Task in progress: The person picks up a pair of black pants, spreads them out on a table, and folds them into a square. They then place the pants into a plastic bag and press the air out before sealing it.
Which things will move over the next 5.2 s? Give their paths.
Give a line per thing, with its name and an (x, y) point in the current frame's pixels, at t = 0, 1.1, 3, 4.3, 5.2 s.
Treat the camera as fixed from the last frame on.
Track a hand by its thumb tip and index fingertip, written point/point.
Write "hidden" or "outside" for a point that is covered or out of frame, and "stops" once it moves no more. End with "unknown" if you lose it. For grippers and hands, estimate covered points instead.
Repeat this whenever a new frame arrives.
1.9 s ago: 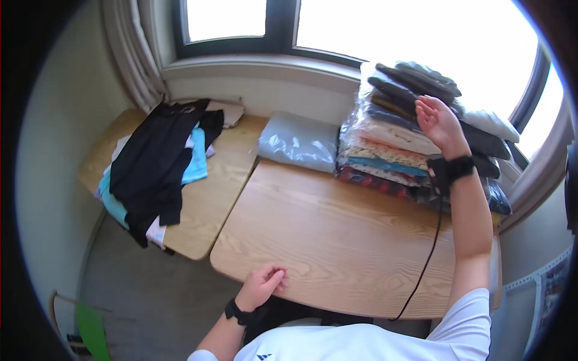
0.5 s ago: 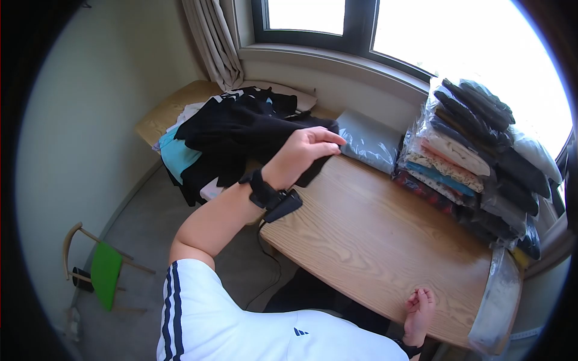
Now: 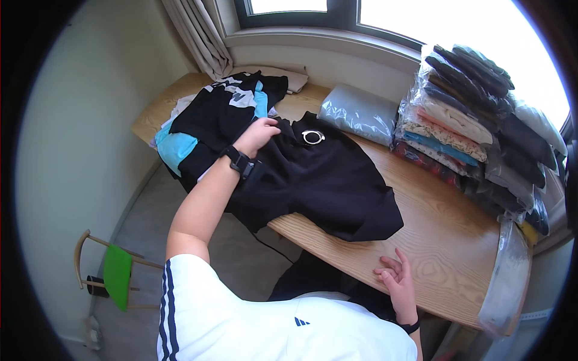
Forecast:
black pants: (312, 180) (354, 231) hidden hidden outside
left hand: (280, 130)/(278, 123) (312, 296)/(338, 282) unknown
right hand: (385, 272)/(396, 249) (402, 231)/(419, 197) unknown

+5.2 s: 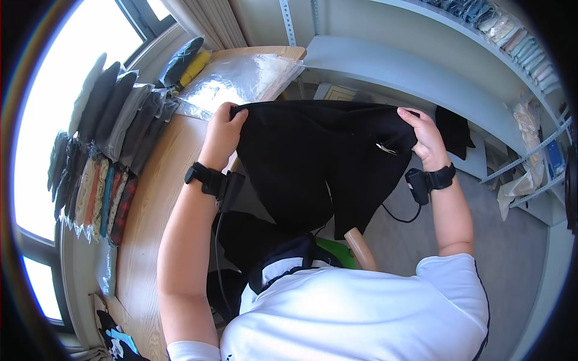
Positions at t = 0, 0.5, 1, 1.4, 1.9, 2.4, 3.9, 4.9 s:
black pants: (321, 153) (318, 158) (319, 187) (322, 189) (324, 170) (270, 107) (283, 84) (256, 82)
left hand: (245, 110)/(244, 112) (297, 121)/(286, 118) (317, 143)/(306, 134) (311, 156)/(312, 138) (308, 152)/(306, 111) (253, 44)/(236, 37) outside outside
right hand: (399, 110)/(397, 109) (346, 115)/(342, 116) (320, 127)/(313, 131) (322, 143)/(315, 138) (334, 136)/(333, 113) (320, 173)/(323, 141) (315, 167)/(312, 122) (319, 176)/(321, 173)

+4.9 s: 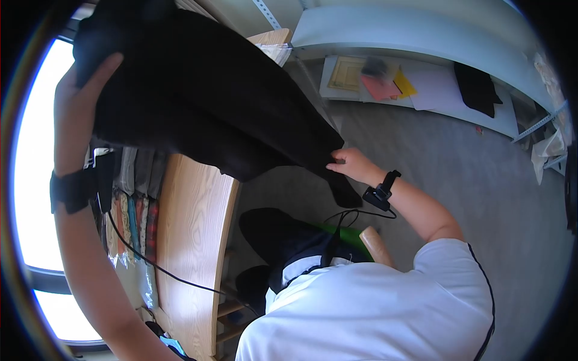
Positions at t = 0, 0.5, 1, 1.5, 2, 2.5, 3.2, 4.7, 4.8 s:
black pants: (217, 99) (187, 129) (180, 149) (176, 227) (194, 299) (201, 292) (201, 286) (204, 289) (206, 288)
left hand: (116, 59)/(114, 56) (53, 116)/(44, 113) unknown
right hand: (328, 169)/(331, 165) (334, 182)/(335, 179) (345, 177)/(345, 173) (366, 139)/(366, 131) (243, 115)/(267, 97) (170, 180)/(177, 163) (194, 169)/(200, 155) (185, 215)/(186, 212) (185, 214)/(187, 211)

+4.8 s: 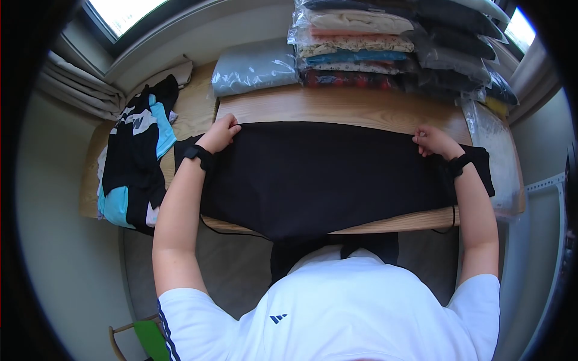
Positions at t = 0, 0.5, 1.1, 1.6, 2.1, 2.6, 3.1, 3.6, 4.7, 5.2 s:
black pants: (321, 177) (297, 182) (289, 186) (287, 187) (285, 185) (286, 184) (285, 179) (299, 174) (293, 173) (300, 175)
left hand: (240, 129)/(236, 126) (273, 232)/(274, 206) (271, 236)/(278, 222) (220, 210)/(209, 187) (255, 245)/(262, 205) (213, 235)/(197, 198) (214, 223)/(222, 206) (195, 213)/(200, 204) (206, 198)/(199, 201) (287, 219)/(287, 181)
right hand: (413, 139)/(417, 142) (344, 226)/(337, 206) (314, 229)/(309, 205) (328, 233)/(307, 219) (329, 237)/(313, 220) (328, 236)/(317, 220) (332, 223)/(327, 214) (390, 210)/(384, 199) (295, 174)/(304, 170) (298, 178)/(306, 170)

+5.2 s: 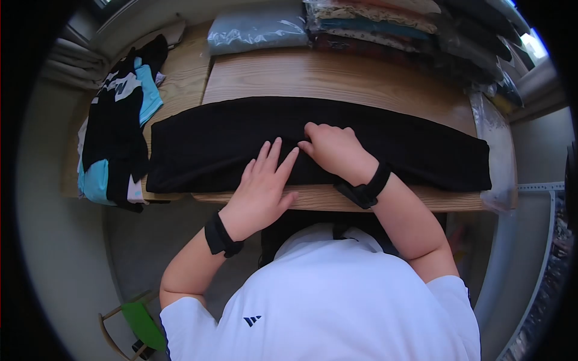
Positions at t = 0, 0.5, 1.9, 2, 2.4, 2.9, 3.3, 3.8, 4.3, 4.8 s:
black pants: (307, 144) (349, 145) (354, 146) (376, 146) (369, 145) (370, 146) (362, 148) (351, 159) (348, 165) (359, 162)
right hand: (304, 148)/(313, 139) (421, 187)/(422, 176) (481, 159)/(488, 164) (480, 161)/(485, 168) (490, 158)/(492, 159) (422, 187)/(427, 176) (417, 198)/(422, 194) (418, 203)/(418, 198) (406, 200)/(411, 184) (373, 214)/(373, 213)

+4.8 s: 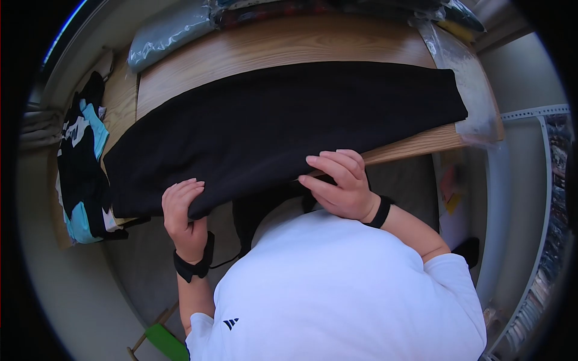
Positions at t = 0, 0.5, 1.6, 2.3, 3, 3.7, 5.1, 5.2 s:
black pants: (275, 126) (279, 128) (290, 130) (293, 123) (246, 121) (282, 116) (263, 113) (264, 114)
left hand: (198, 206)/(200, 189) (197, 205)/(200, 190) (214, 217)/(215, 205) (177, 213)/(182, 182) (166, 197)/(167, 158) (216, 201)/(234, 180) (221, 201)/(236, 179) unknown
right hand: (312, 179)/(308, 178) (368, 145)/(373, 145) (432, 129)/(432, 128) (462, 120)/(462, 114) (463, 94)/(464, 88) (455, 86)/(446, 81) (376, 50)/(373, 41) (376, 52)/(377, 50)

